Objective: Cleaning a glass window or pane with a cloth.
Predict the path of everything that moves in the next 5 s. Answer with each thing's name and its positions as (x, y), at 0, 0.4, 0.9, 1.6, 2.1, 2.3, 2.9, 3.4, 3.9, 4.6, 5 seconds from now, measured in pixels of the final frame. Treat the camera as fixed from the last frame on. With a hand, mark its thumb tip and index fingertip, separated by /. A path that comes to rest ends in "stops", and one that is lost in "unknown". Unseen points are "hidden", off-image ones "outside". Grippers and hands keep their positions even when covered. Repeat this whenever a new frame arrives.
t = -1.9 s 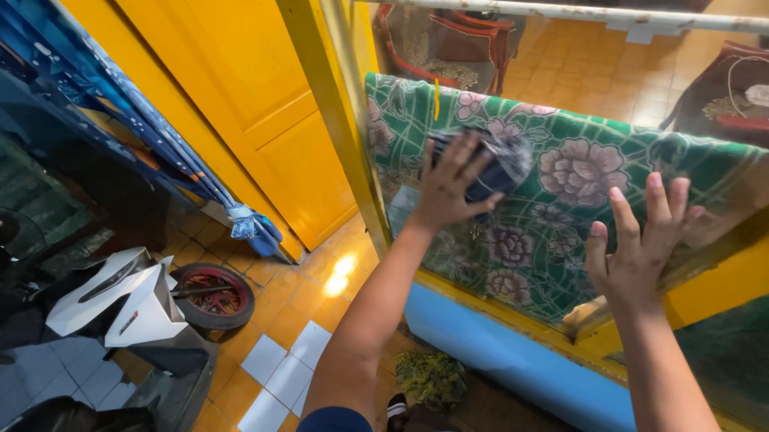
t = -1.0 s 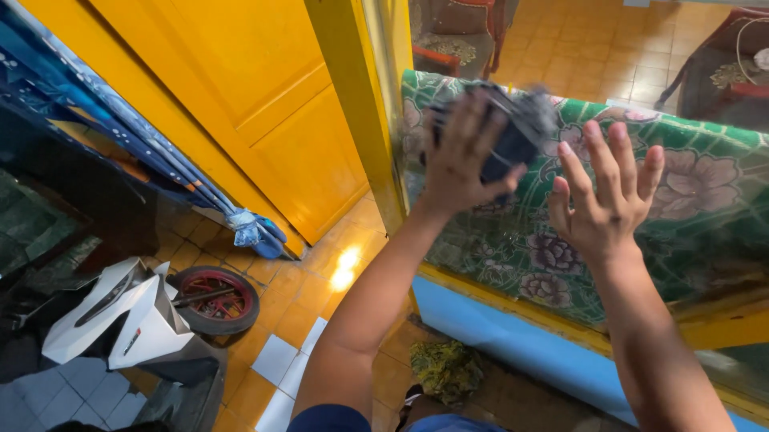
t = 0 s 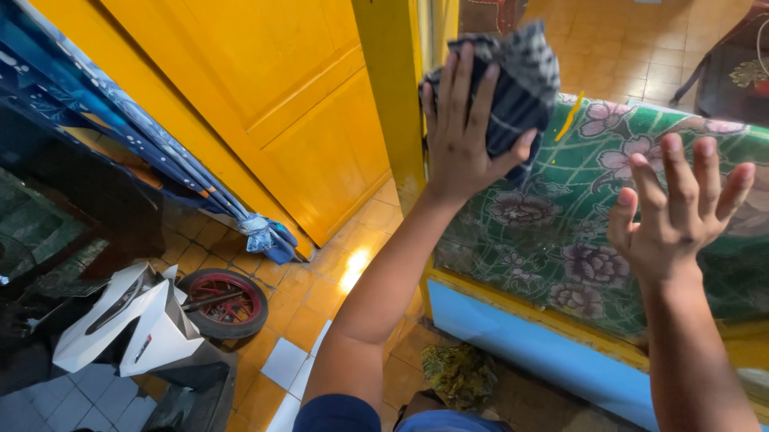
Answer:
dark blue plaid cloth: (499, 98) (497, 171) (589, 133) (638, 120) outside outside outside outside (489, 305) (330, 357) (315, 402)
left hand: (536, 136)/(496, 71) (522, 190)/(487, 149) (605, 172)/(599, 113) (671, 160)/(640, 89) (692, 187)/(758, 153) (699, 169)/(764, 130) (688, 166)/(747, 124) (658, 190)/(708, 147) (479, 315)/(487, 295) (279, 350)/(282, 346) (285, 360)/(264, 351)
right hand: (633, 193)/(639, 157) (634, 194)/(639, 157) (639, 183)/(655, 153) (673, 200)/(704, 179) (732, 219)/outside outside outside outside (497, 285)/(505, 284) (338, 305)/(344, 303) (308, 343)/(297, 334)

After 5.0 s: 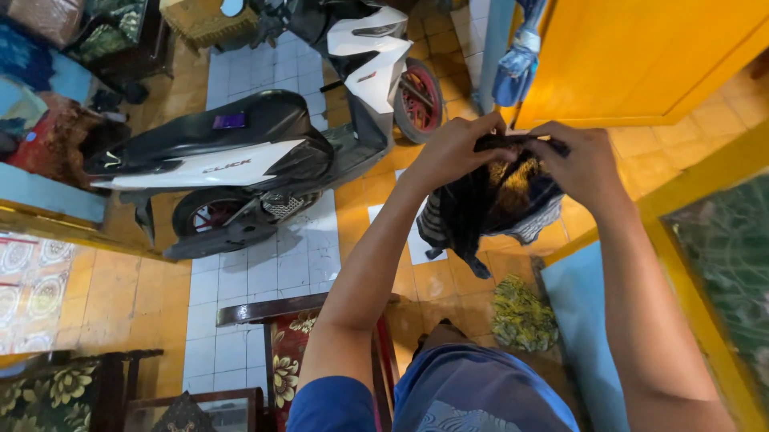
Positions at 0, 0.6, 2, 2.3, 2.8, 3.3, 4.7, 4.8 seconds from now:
dark blue plaid cloth: (490, 198) (501, 178) (456, 193) (453, 211) (431, 199) (447, 205) (420, 205) (430, 196)
left hand: (504, 149)/(495, 129) (394, 148)/(396, 137) (451, 171)/(456, 162) (461, 198)/(454, 162) (421, 175)/(421, 160) (398, 182)/(399, 162) (393, 133)/(405, 130) (383, 136)/(393, 143)
right hand: (533, 153)/(531, 139) (580, 154)/(578, 142) (461, 165)/(461, 158) (461, 163)/(461, 160) (489, 160)/(490, 137) (499, 142)/(494, 144) (453, 205)/(450, 194) (479, 182)/(475, 174)

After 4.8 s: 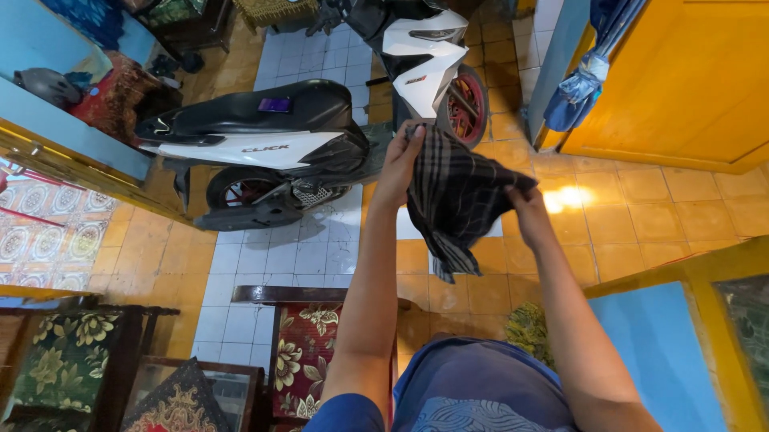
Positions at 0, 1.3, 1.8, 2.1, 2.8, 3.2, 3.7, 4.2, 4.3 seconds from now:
dark blue plaid cloth: (457, 194) (514, 177) (472, 187) (484, 203) (471, 175) (466, 162) (458, 170) (459, 184) (457, 191)
left hand: (418, 128)/(426, 137) (474, 192)/(475, 184) (452, 193)/(441, 158) (440, 178)/(423, 168) (422, 155)/(405, 125) (413, 142)/(408, 117) (399, 137)/(405, 131) (408, 137)/(405, 140) (403, 138)/(400, 144)
right hand: (508, 186)/(506, 178) (516, 185)/(540, 126) (530, 156)/(538, 159) (534, 153)/(545, 132) (531, 149)/(540, 121) (527, 154)/(530, 134) (533, 129)/(536, 128) (515, 144)/(513, 144) (498, 168)/(505, 151)

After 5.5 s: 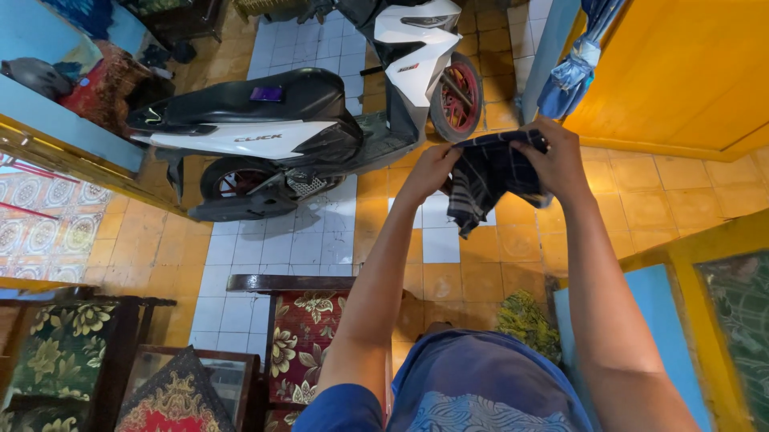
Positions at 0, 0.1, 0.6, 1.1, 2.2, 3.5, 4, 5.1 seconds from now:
dark blue plaid cloth: (493, 174) (485, 170) (478, 177) (486, 187) (481, 184) (605, 241) outside hidden
left hand: (459, 148)/(466, 154) (454, 141)/(465, 151) (433, 140)/(453, 145) (478, 181)/(476, 172) (471, 191)/(469, 167) (610, 224)/(596, 183) outside unknown
right hand: (516, 145)/(522, 133) (509, 150)/(517, 139) (477, 184)/(490, 152) (521, 133)/(511, 135) (489, 183)/(490, 167) (603, 234)/(604, 219) outside unknown

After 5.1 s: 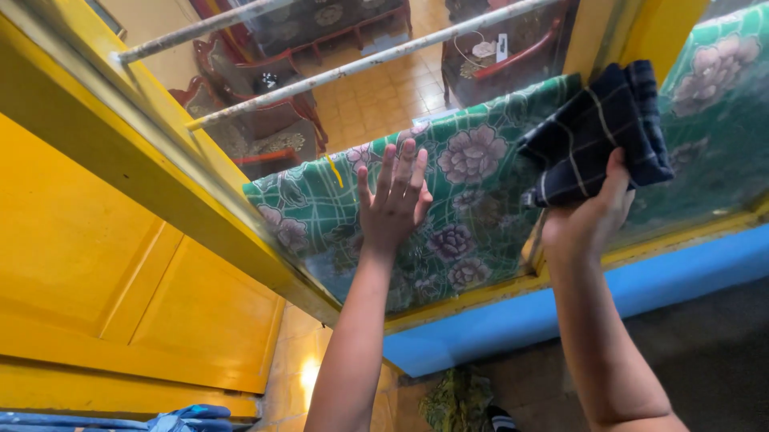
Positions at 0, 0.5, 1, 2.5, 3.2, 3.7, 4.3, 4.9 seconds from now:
dark blue plaid cloth: (597, 134) (493, 123) (510, 157) (496, 143) (492, 152) (512, 122) (506, 127) (431, 153)
left hand: (427, 185)/(424, 152) (431, 175)/(428, 140) (426, 178)/(424, 146) (412, 184)/(411, 153) (412, 184)/(411, 153) (409, 183)/(409, 152) (407, 184)/(409, 153) (404, 183)/(395, 162)
right hand: (622, 158)/(622, 137) (453, 157)/(452, 126) (495, 183)/(485, 158) (455, 161)/(449, 125) (455, 172)/(457, 161) (478, 141)/(487, 125) (474, 144)/(481, 129) (408, 183)/(393, 162)

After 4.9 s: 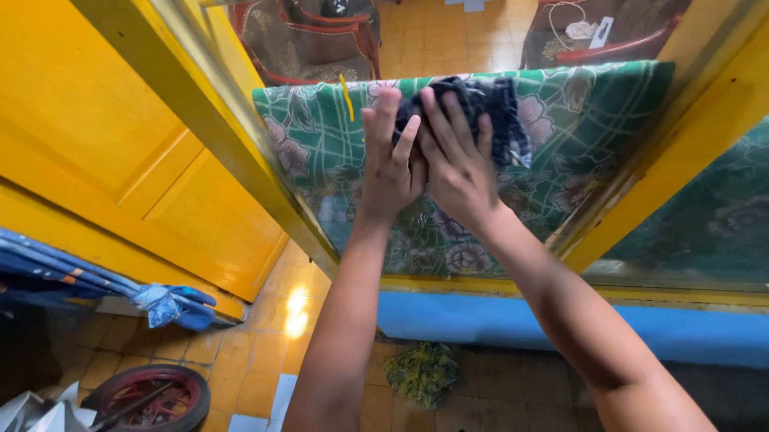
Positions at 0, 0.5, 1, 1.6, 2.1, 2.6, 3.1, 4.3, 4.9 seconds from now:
dark blue plaid cloth: (466, 122) (393, 124) (396, 99) (402, 94) (337, 103) (339, 150) (359, 132) (358, 158) (383, 172)
left hand: (424, 147)/(420, 119) (367, 143)/(364, 111) (437, 116)/(383, 67) (453, 113)/(405, 57) (396, 112)/(340, 64) (383, 162)/(351, 120) (398, 148)/(362, 106) (394, 167)/(340, 135) (419, 182)/(378, 146)
right hand: (431, 148)/(421, 120) (467, 119)/(448, 92) (494, 109)/(491, 63) (495, 107)/(495, 65) (491, 108)/(492, 67) (503, 113)/(497, 71) (502, 120)/(495, 77) (465, 169)/(469, 116) (458, 193)/(477, 152)

